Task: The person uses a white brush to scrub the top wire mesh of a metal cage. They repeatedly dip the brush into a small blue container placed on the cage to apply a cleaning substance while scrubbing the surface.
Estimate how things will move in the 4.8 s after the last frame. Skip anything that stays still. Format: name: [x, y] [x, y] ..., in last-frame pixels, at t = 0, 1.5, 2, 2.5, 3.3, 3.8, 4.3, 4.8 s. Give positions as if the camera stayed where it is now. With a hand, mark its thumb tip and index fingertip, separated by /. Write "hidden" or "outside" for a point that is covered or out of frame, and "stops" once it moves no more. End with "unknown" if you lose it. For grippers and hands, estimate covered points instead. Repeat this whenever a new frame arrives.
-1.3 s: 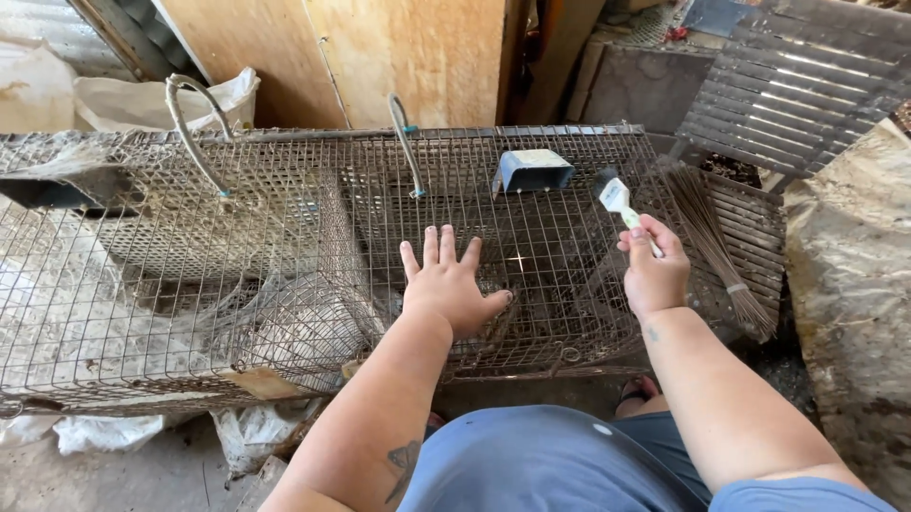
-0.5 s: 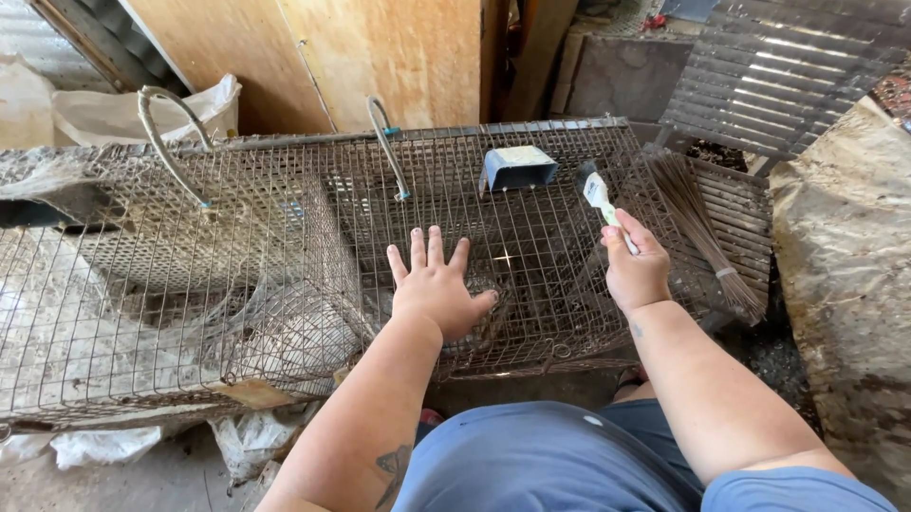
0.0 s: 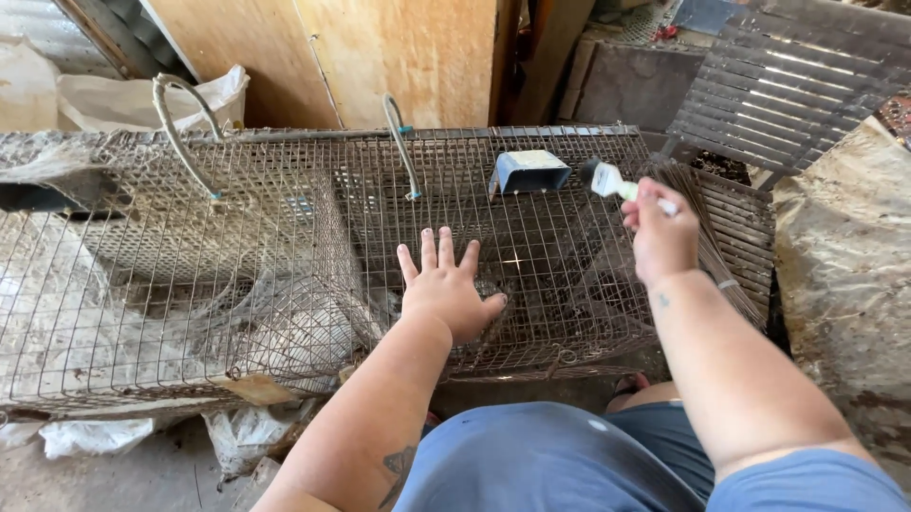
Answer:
white paintbrush with dark bristles: [623, 188] hidden [433, 123] [440, 111] [544, 125] [608, 134] [537, 211] [582, 214]
left hand: [506, 298]/[474, 246] [498, 297]/[471, 246] [500, 298]/[472, 247] [501, 298]/[472, 249] [501, 294]/[471, 241] [510, 299]/[473, 234] [544, 299]/[484, 233] [537, 292]/[487, 235]
right hand: [644, 186]/[644, 185] [484, 126]/[488, 133] [437, 114]/[437, 114] [445, 100]/[449, 103] [571, 115]/[571, 132] [627, 114]/[618, 121] [540, 208]/[542, 204] [588, 213]/[580, 210]

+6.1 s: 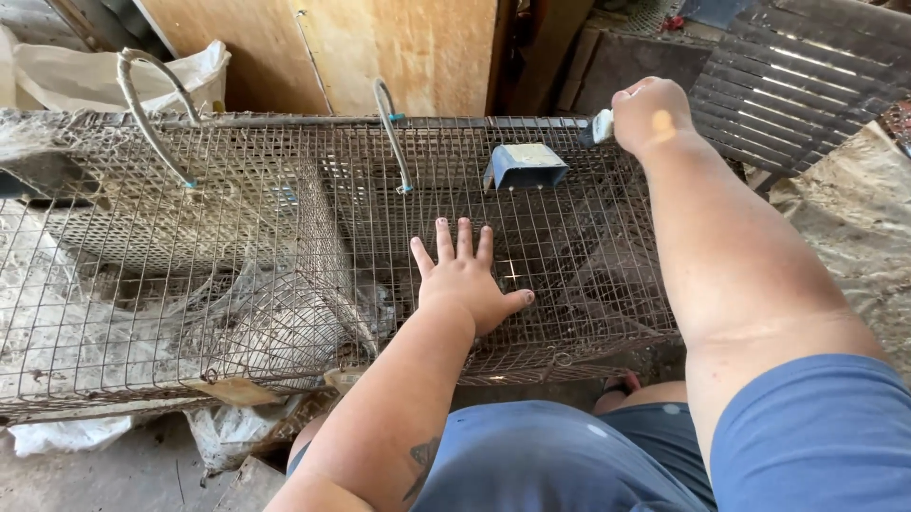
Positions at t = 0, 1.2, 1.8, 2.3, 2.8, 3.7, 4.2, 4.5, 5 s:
white paintbrush with dark bristles: [609, 122] [598, 115] [538, 238] [537, 240] [538, 247] [598, 117] [540, 107] [516, 116] [538, 116]
right hand: [629, 100]/[620, 105] [604, 143]/[601, 130] [534, 290]/[530, 268] [534, 290]/[532, 266] [540, 292]/[544, 259] [621, 95]/[610, 106] [556, 83]/[554, 93] [520, 92]/[523, 107] [535, 101]/[545, 111]

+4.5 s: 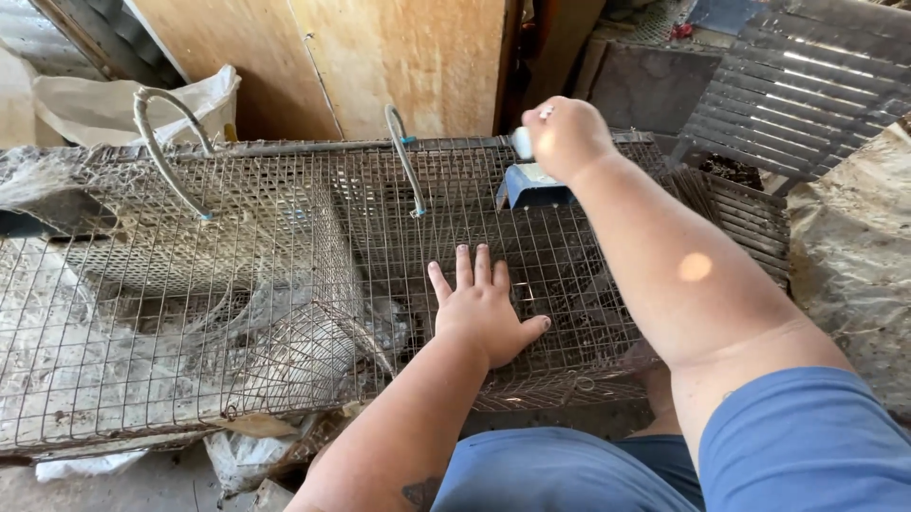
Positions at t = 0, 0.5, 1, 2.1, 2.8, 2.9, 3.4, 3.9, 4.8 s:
white paintbrush with dark bristles: [527, 135] [549, 134] [572, 134] [484, 138] [463, 142] [465, 133] [532, 205] [529, 262] [608, 134]
right hand: [530, 112]/[534, 125] [545, 119]/[556, 128] [598, 117]/[588, 143] [492, 120]/[493, 123] [467, 132]/[466, 132] [474, 121]/[475, 122] [558, 213]/[549, 203] [536, 299]/[534, 278] [636, 128]/[625, 128]

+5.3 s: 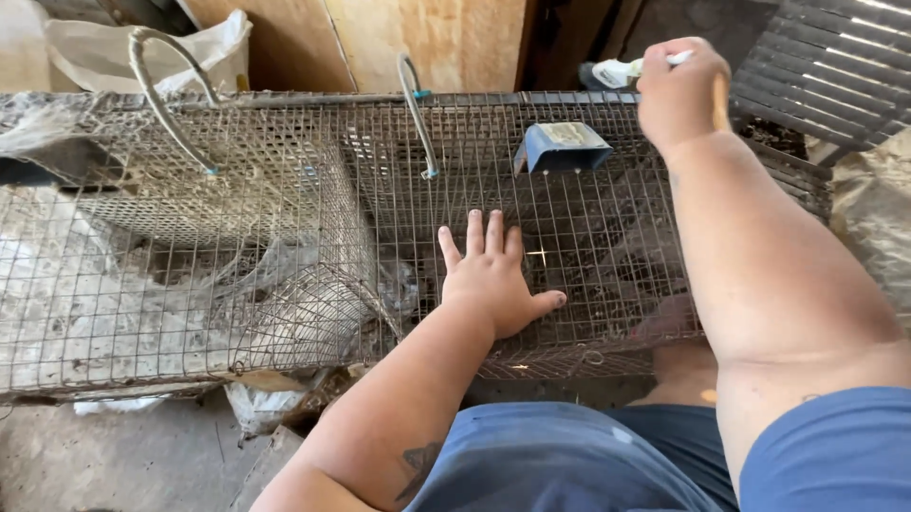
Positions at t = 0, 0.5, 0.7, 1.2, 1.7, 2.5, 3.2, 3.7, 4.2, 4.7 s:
white paintbrush with dark bristles: [632, 70] [653, 174] [646, 181] [675, 167] [626, 94] [507, 92] [563, 93] [676, 98] [689, 106] [672, 131]
right hand: [661, 51]/[650, 59] [655, 201]/[658, 180] [643, 212]/[650, 192] [690, 172]/[693, 171] [637, 80]/[633, 97] [525, 57]/[525, 73] [558, 74]/[561, 86] [699, 66]/[693, 91] [701, 84]/[707, 99] [681, 119]/[681, 129]

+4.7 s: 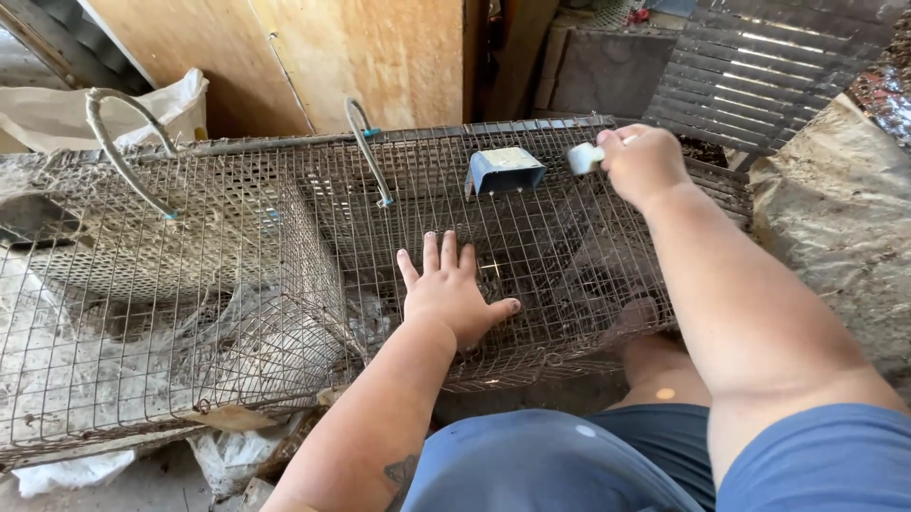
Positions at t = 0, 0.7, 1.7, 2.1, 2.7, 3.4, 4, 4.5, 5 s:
white paintbrush with dark bristles: [596, 152] [597, 186] [642, 132] [600, 116] [609, 103] [568, 128] [567, 128] [545, 132] [568, 110]
right hand: [601, 142]/[604, 150] [615, 190]/[612, 189] [650, 131]/[656, 132] [609, 115]/[605, 112] [618, 103]/[615, 103] [577, 134]/[575, 125] [578, 145]/[572, 129] [556, 146]/[552, 131] [573, 131]/[573, 115]

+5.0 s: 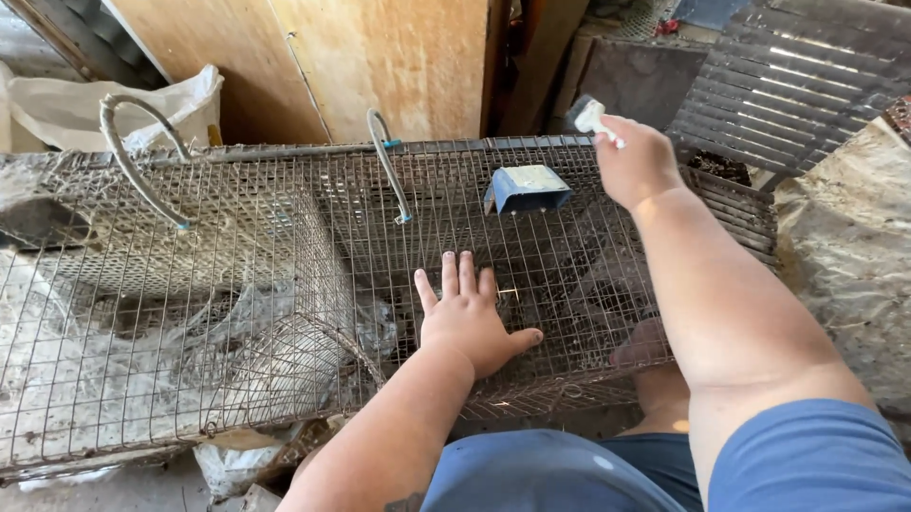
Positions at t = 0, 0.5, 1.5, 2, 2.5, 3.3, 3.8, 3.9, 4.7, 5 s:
white paintbrush with dark bristles: [596, 124] [593, 144] [521, 120] [514, 140] [504, 142] [585, 153] [606, 192] [603, 193] [626, 171] [576, 143]
left hand: [540, 331]/[487, 273] [540, 333]/[487, 271] [542, 334]/[487, 272] [545, 333]/[489, 274] [544, 333]/[487, 272] [544, 333]/[487, 273] [542, 333]/[485, 269] [539, 333]/[489, 269] [544, 373]/[492, 290] [545, 374]/[495, 292]
right hand: [601, 147]/[601, 129] [605, 161]/[599, 143] [531, 133]/[525, 118] [523, 154]/[518, 137] [513, 156]/[508, 139] [598, 155]/[596, 156] [618, 208]/[619, 199] [615, 207]/[617, 199] [636, 175]/[638, 172] [582, 139]/[580, 146]

